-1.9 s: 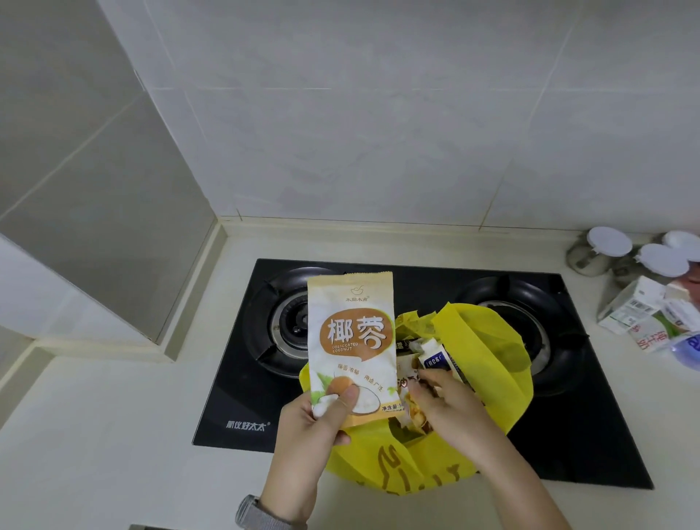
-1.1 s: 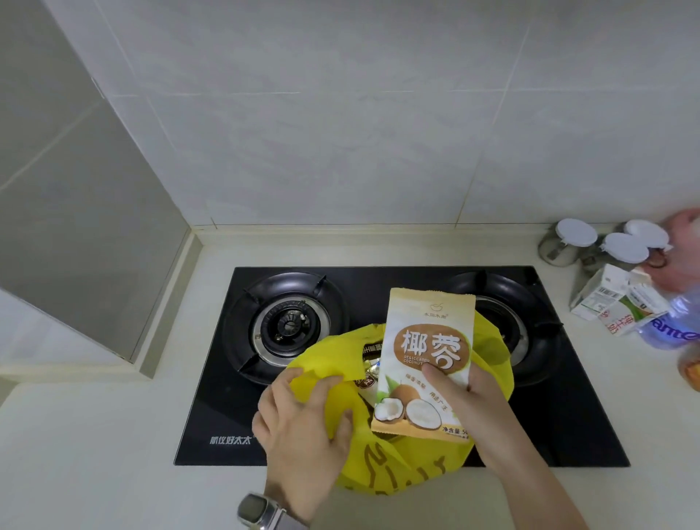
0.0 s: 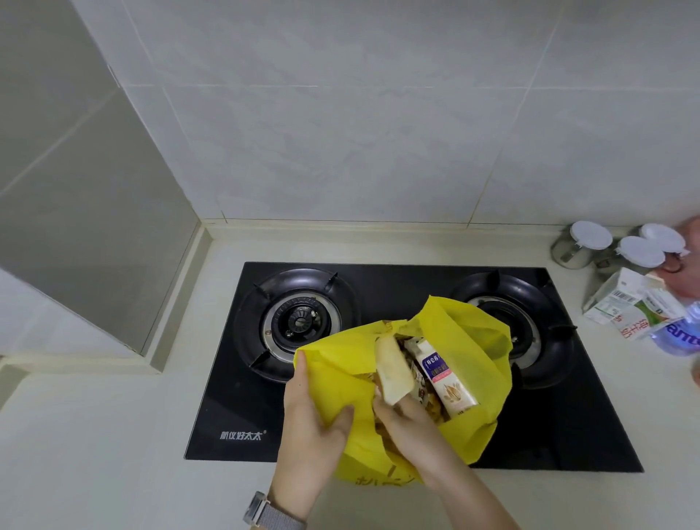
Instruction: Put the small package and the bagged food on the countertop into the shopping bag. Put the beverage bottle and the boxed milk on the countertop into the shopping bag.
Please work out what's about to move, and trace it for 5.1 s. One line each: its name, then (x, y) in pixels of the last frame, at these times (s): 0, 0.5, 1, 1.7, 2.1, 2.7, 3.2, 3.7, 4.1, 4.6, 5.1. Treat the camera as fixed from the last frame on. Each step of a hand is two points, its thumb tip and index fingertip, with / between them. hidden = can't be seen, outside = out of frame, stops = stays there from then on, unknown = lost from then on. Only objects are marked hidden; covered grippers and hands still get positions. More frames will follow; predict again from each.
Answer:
desiccated coconut packet: (394, 372) (387, 374) (382, 412) stops
small white and green drink bottle: hidden hidden outside outside outside outside outside outside outside outside (674, 449)
yellow shopping bag: (399, 393) (392, 391) (403, 399) (392, 349) stops
left hand: (356, 402)/(301, 343) (337, 402)/(292, 346) (374, 377)/(372, 338) (661, 477)/(659, 409) outside outside outside outside outside outside outside
right hand: (373, 399)/(368, 395) (404, 385)/(399, 375) (469, 412)/(465, 397) outside outside outside outside outside outside outside (697, 462)/(659, 455)

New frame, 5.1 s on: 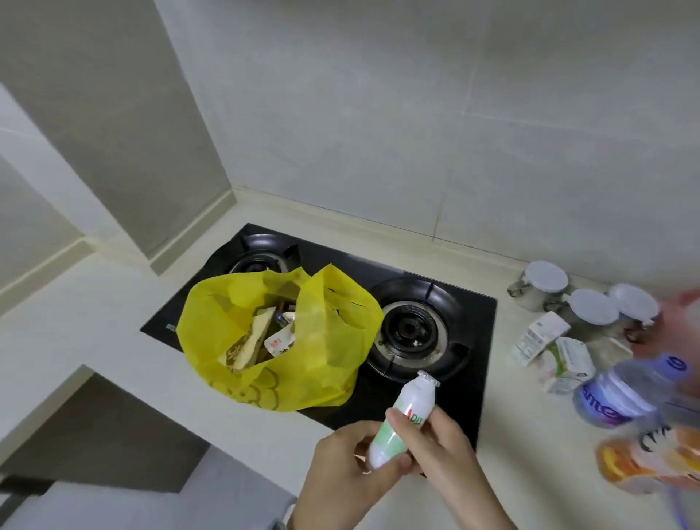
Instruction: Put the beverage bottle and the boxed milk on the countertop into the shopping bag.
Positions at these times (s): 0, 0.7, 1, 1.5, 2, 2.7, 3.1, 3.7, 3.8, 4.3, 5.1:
small white and green drink bottle: (402, 422) (273, 327) (274, 329) (274, 329) (271, 323) stops
white and green milk carton: (567, 366) (567, 366) (567, 366) (567, 366) (567, 366) (567, 366) (560, 366) (547, 359) (546, 360) (513, 388) (358, 292)
left hand: (410, 464)/(408, 437) (214, 348)/(216, 321) (199, 356)/(204, 327) (225, 342)/(232, 315) (273, 334)/(285, 311) (427, 384)/(436, 347) (469, 394)/(471, 354) (456, 384)/(454, 350) (454, 385)/(452, 351) (392, 362)/(396, 345) (312, 368)/(311, 340)
right hand: (385, 418)/(388, 421) (250, 314)/(269, 318) (261, 309)/(273, 315) (264, 335)/(270, 311) (336, 364)/(329, 353) (516, 445)/(520, 417) (559, 387)/(584, 358) (549, 358)/(568, 347) (548, 361)/(564, 346) (515, 381)/(525, 363) (351, 280)/(364, 261)

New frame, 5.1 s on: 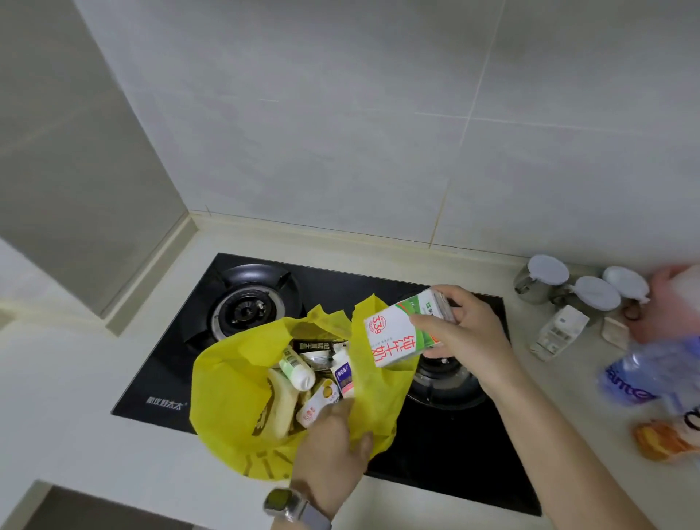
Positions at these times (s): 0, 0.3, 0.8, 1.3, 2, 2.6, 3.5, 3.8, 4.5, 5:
white and green milk carton: (407, 327) (355, 348) (323, 386) (318, 364) (301, 368) (305, 362) (313, 352) stops
left hand: (371, 425)/(356, 389) (365, 457)/(378, 445) (240, 419)/(228, 372) (228, 386)/(207, 348) (227, 391)/(203, 346) (229, 392)/(212, 348) (436, 408)/(429, 350) (497, 431)/(483, 373) (545, 431)/(525, 382) (533, 438)/(513, 393)
right hand: (411, 319)/(423, 295) (355, 337)/(366, 318) (324, 371)/(335, 372) (315, 354)/(321, 353) (299, 375)/(305, 341) (306, 381)/(302, 339) (538, 440)/(526, 422) (589, 451)/(579, 426) (567, 357)/(557, 305) (562, 359)/(575, 341)

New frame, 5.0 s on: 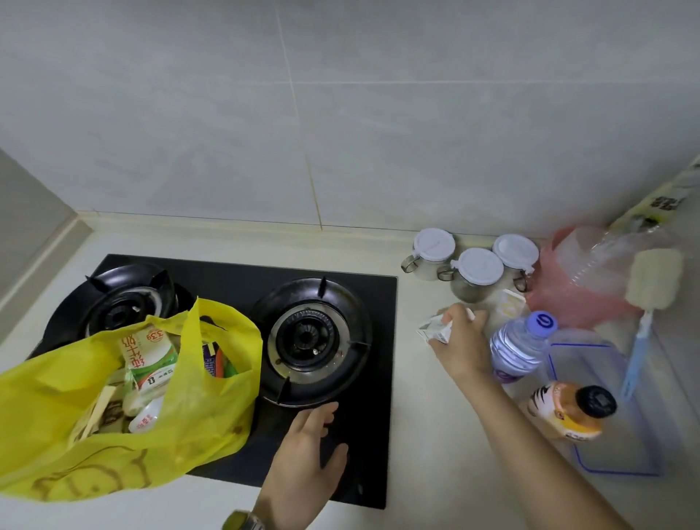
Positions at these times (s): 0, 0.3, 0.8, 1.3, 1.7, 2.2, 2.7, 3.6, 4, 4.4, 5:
white and green milk carton: (443, 326) (429, 340) (289, 429) (140, 446) (101, 415) (92, 400) (156, 435) (145, 466) (154, 449) stops
yellow shopping bag: (137, 404) (137, 404) (137, 404) (137, 404) (142, 399) (146, 393) (140, 401) (122, 411) (128, 408) (133, 393) (133, 393)
left hand: (347, 438)/(339, 390) (343, 435)/(339, 388) (256, 405)/(278, 396) (97, 420)/(110, 429) (85, 456)/(88, 421) (91, 473)/(118, 443) (69, 494)/(79, 480) (14, 481)/(77, 448) (91, 460)/(130, 435) (245, 452)/(270, 422) (327, 417)/(344, 384)
right hand: (434, 341)/(445, 322) (421, 357)/(430, 339) (265, 479)/(290, 412) (116, 502)/(156, 431) (81, 448)/(114, 393) (79, 434)/(103, 366) (167, 442)/(138, 417) (172, 446)/(155, 419) (174, 422)/(148, 408) (380, 444)/(371, 410) (518, 332)/(538, 315)

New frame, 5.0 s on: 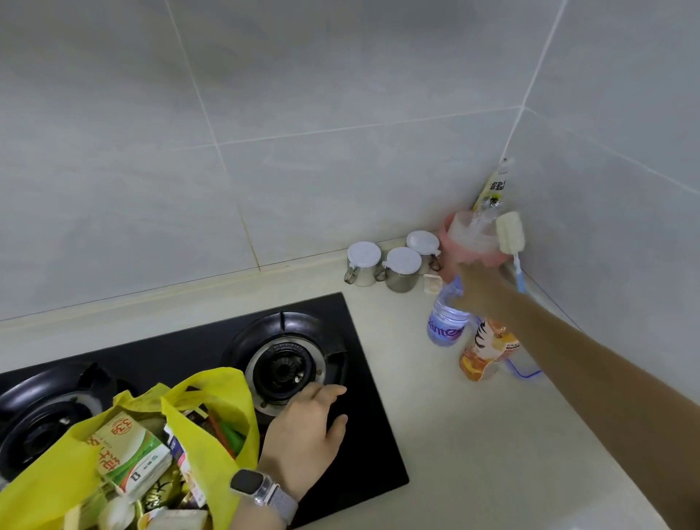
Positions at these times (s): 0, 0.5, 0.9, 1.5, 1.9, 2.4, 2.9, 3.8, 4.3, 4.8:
clear water bottle with purple label: (450, 314) (443, 315) (409, 349) (275, 470) outside outside outside outside outside outside
yellow shopping bag: (137, 464) (137, 464) (137, 464) (137, 464) (137, 464) (137, 464) (126, 523) (131, 514) (123, 507) (125, 508)
left hand: (347, 409)/(349, 377) (344, 420)/(345, 388) (328, 434)/(333, 402) (254, 446)/(301, 457) outside/(136, 496) outside outside outside outside/(13, 495) outside/(27, 497)
right hand: (453, 291)/(460, 276) (430, 314)/(434, 293) (407, 344)/(406, 333) (272, 475)/(283, 449) (194, 434)/(200, 381) outside outside outside/(155, 525) outside/(167, 461) outside/(145, 472)

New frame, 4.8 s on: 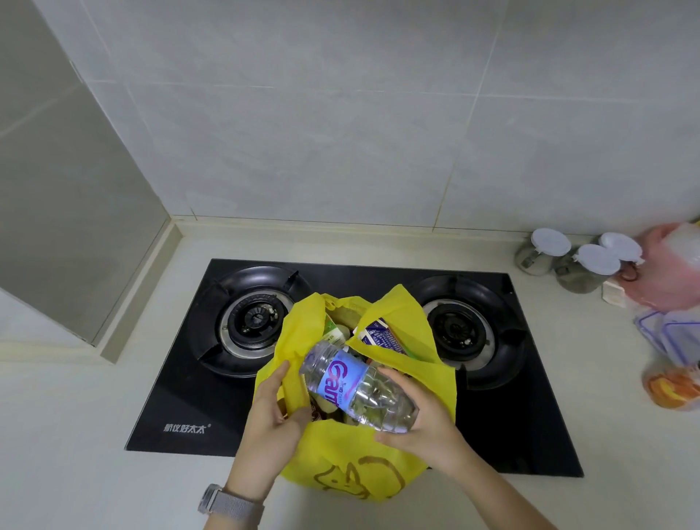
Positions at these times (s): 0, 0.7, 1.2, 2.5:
clear water bottle with purple label: (360, 389) (379, 398) stops
left hand: (308, 408)/(293, 357) (309, 402)/(317, 363) (330, 427)/(301, 445) (377, 387)/(365, 391)
right hand: (377, 439)/(377, 371) (421, 384)/(409, 351) (463, 383)/(445, 368) (443, 360)/(447, 349)

